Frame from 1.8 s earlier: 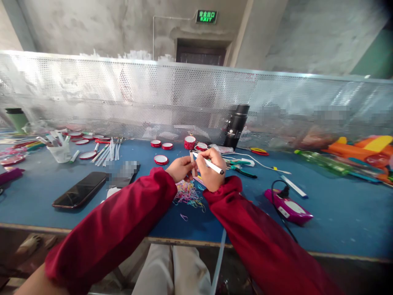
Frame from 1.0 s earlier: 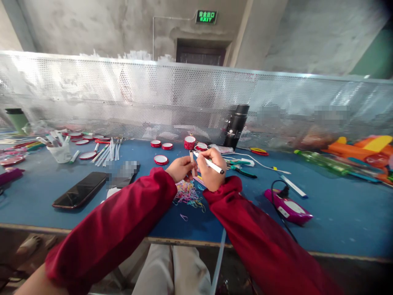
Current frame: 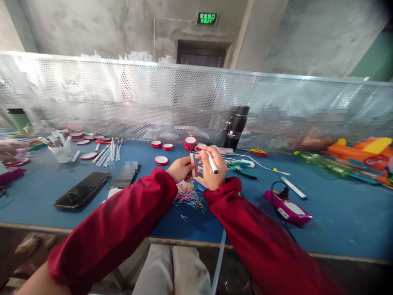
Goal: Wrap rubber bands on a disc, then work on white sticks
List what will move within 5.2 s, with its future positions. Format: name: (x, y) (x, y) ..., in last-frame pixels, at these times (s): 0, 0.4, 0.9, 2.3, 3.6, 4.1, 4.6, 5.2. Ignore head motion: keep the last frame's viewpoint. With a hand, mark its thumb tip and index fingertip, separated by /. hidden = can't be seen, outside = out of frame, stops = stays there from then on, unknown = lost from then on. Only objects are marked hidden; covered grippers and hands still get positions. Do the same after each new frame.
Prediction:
right hand: (203, 152)/(201, 149) (195, 157)/(199, 151) (194, 158)/(199, 151) (200, 157)/(201, 157) stops

